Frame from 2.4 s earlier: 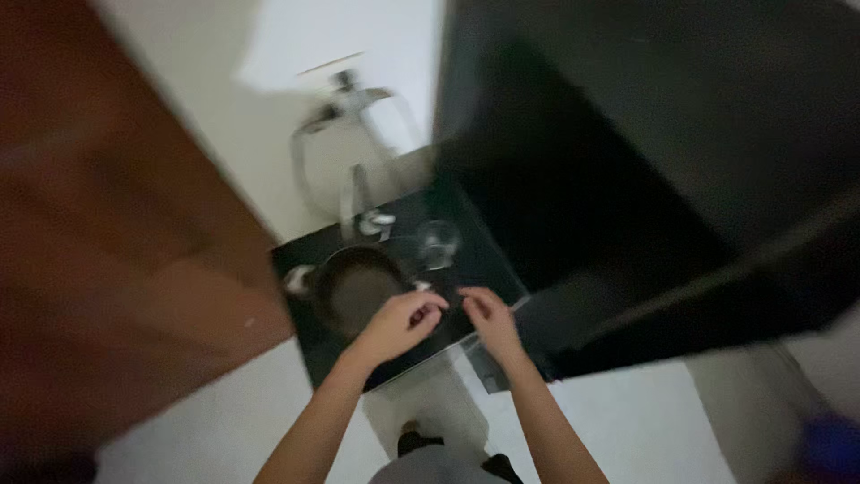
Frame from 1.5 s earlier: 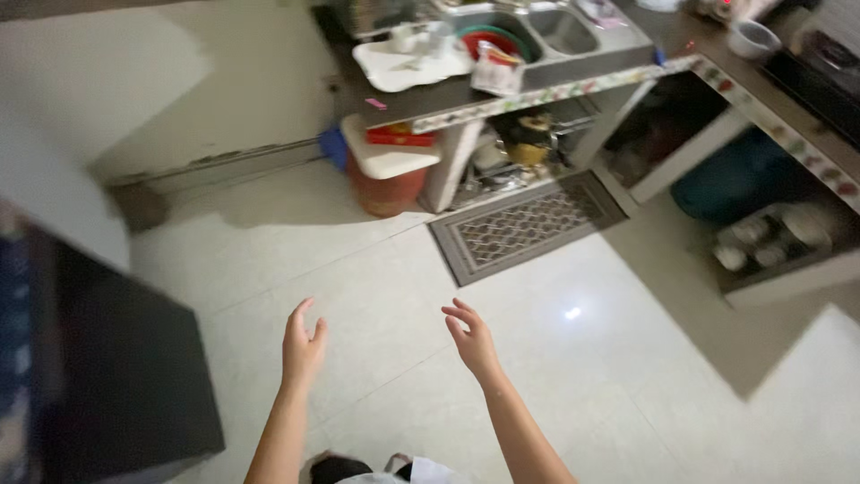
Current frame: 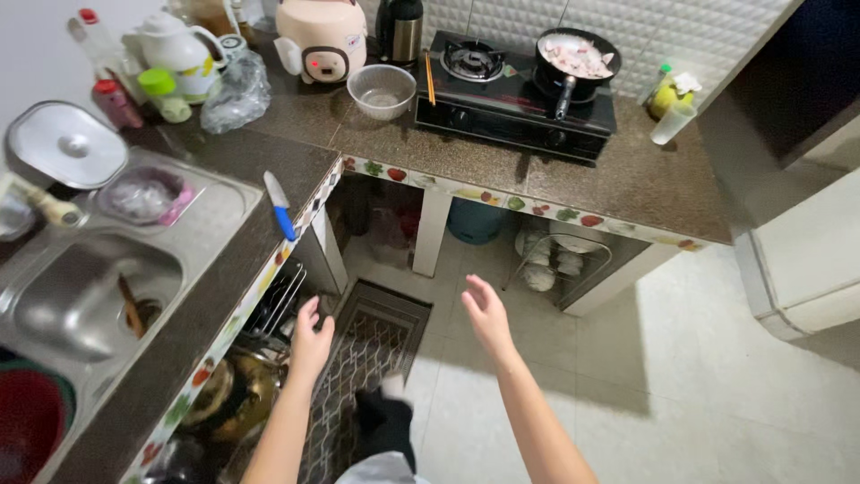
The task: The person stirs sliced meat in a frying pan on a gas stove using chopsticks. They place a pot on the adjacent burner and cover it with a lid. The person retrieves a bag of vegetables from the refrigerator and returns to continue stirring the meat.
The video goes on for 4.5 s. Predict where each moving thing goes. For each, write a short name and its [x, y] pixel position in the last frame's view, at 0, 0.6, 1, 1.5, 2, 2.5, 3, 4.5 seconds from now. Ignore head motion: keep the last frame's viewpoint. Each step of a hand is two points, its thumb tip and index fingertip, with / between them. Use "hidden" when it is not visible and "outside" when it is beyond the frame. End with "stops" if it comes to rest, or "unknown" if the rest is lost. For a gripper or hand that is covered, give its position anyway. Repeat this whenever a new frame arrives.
wooden chopsticks: [430, 78] [430, 78] [430, 78] [449, 67] [563, 24] [601, 39] [618, 41] [612, 34]
left hand: [331, 319]/[315, 298] [400, 155]/[398, 150] [413, 125]/[410, 129] [443, 109]/[447, 116] [502, 103]/[506, 114] [530, 135]/[530, 143] [518, 128]/[520, 136] [547, 114]/[544, 120]
right hand: [464, 294]/[468, 276] [480, 158]/[483, 150] [477, 125]/[477, 115] [466, 98]/[455, 78] [565, 54]/[563, 50] [606, 67]/[608, 65] [630, 64]/[631, 63] [613, 58]/[609, 58]

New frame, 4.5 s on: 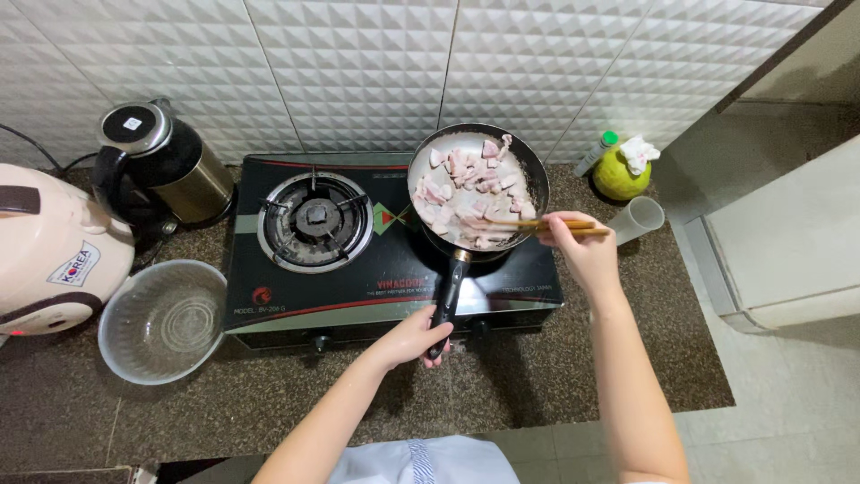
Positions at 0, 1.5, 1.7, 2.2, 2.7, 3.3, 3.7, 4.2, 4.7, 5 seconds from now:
wooden chopsticks: [540, 227] [511, 183] [528, 179] [511, 191] [507, 195] [527, 234] [532, 239] [490, 232] [488, 226] [498, 246]
left hand: [450, 327]/[448, 323] [450, 330]/[448, 319] [450, 330]/[447, 320] [450, 329]/[448, 318] [450, 329]/[448, 321] [452, 333]/[450, 320] [450, 333]/[449, 316] [416, 324]/[416, 305] [362, 313]/[367, 301] [371, 314]/[376, 301]
right hand: [545, 223]/[538, 219] [536, 183]/[533, 178] [545, 186]/[543, 180] [536, 186]/[536, 182] [522, 194]/[521, 192] [546, 227]/[549, 223] [558, 233]/[563, 229] [515, 233]/[518, 225] [507, 229]/[509, 222] [519, 242]/[523, 231]

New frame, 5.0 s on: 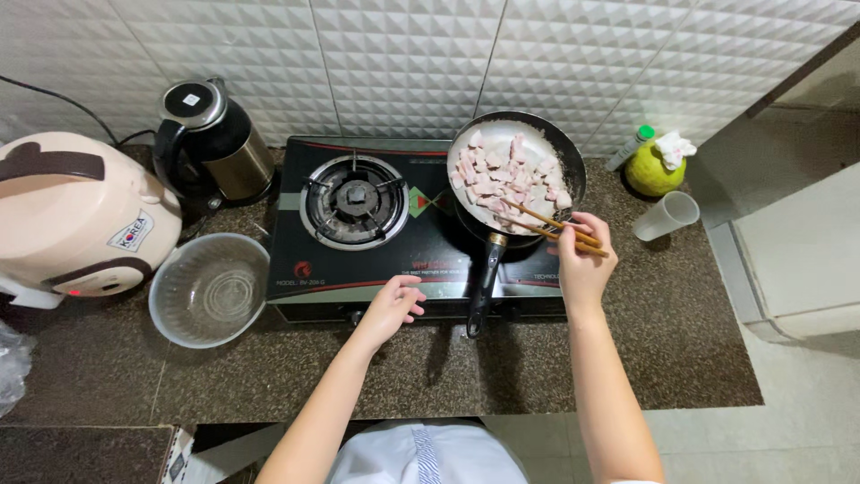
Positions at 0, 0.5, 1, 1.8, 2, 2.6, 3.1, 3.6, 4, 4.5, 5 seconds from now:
wooden chopsticks: [551, 229] [570, 231] [561, 232] [557, 230] [562, 232] [577, 218] [593, 221] [433, 252] [298, 265] [290, 260] [290, 264]
left hand: [415, 292]/[419, 281] [428, 292]/[432, 283] [436, 290]/[439, 281] [437, 286]/[440, 280] [438, 286]/[442, 280] [439, 290]/[444, 284] [439, 289]/[444, 284] [366, 272]/[358, 262] [256, 305]/[239, 301] [193, 346]/[180, 347] [157, 385]/[134, 387]
right hand: [569, 227]/[574, 216] [604, 228]/[608, 226] [585, 228]/[588, 221] [585, 227]/[588, 224] [590, 228]/[592, 225] [602, 217]/[604, 214] [624, 223]/[627, 220] [450, 279]/[443, 261] [328, 328]/[292, 316] [311, 328]/[279, 289] [238, 349]/[223, 288]

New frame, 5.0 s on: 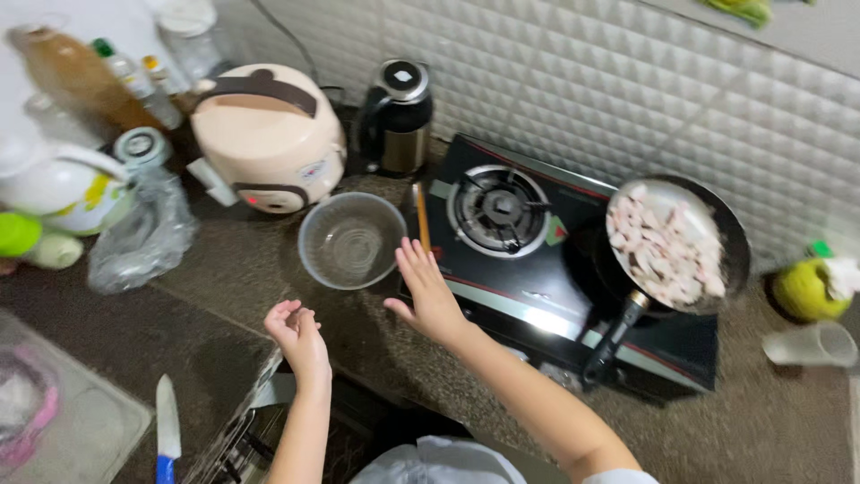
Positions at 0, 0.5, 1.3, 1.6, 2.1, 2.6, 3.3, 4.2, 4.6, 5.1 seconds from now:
left hand: [305, 311]/[289, 305] [201, 343]/[181, 332] [169, 421]/[143, 387] [170, 406]/[133, 368] [157, 337]/[122, 320] [263, 307]/[251, 284] [159, 359]/[129, 345] outside outside unknown
right hand: [386, 309]/[397, 253] [284, 317]/[282, 286] [203, 338]/[209, 314] [204, 338]/[209, 314] [233, 331]/[243, 305] [322, 334]/[338, 313] [260, 333]/[266, 310] outside outside unknown

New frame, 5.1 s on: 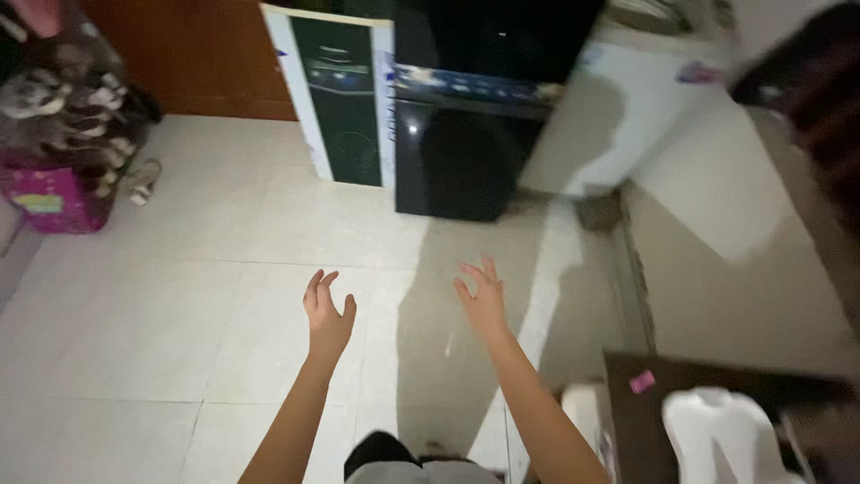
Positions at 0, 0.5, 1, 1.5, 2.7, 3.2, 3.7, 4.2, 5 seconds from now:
brass two-handled pot: hidden [275, 21] [275, 21] [275, 21] [275, 21] [471, 308] [502, 398] outside outside
left hand: [352, 300]/[337, 275] [283, 218]/[266, 201] [290, 180]/[277, 163] [335, 161]/[329, 149] [452, 213]/[464, 222] [464, 231]/[474, 247] [517, 314]/[524, 331] outside outside
right hand: [456, 284]/[461, 268] [366, 187]/[373, 172] [385, 133]/[388, 126] [424, 158]/[422, 153] [537, 311]/[540, 316] [510, 375]/[489, 370] outside outside outside

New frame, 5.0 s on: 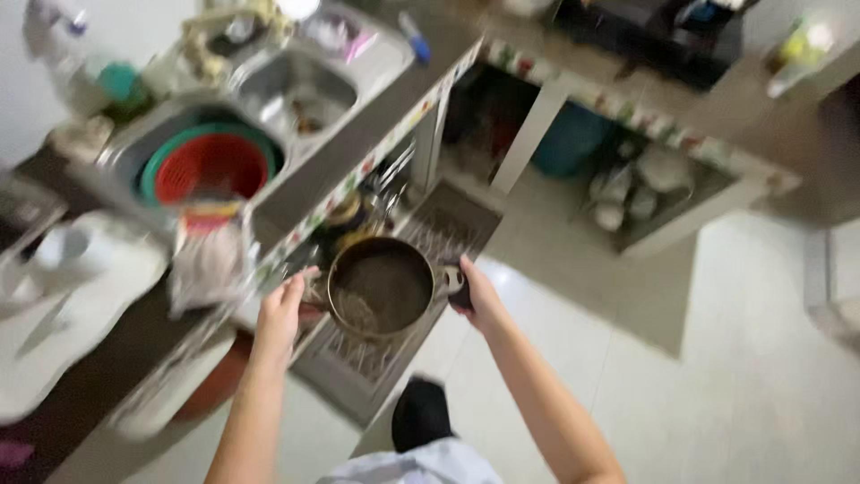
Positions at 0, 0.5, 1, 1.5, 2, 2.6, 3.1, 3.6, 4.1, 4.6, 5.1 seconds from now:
brass two-handled pot: [380, 288] [469, 100] [552, 5] outside outside outside stops
left hand: [298, 279]/[316, 274] [410, 89]/[421, 100] outside outside outside outside outside outside outside outside outside
right hand: [465, 258]/[452, 279] [539, 96]/[525, 109] [606, 22]/[598, 25] outside outside outside outside outside outside outside [743, 2]/outside

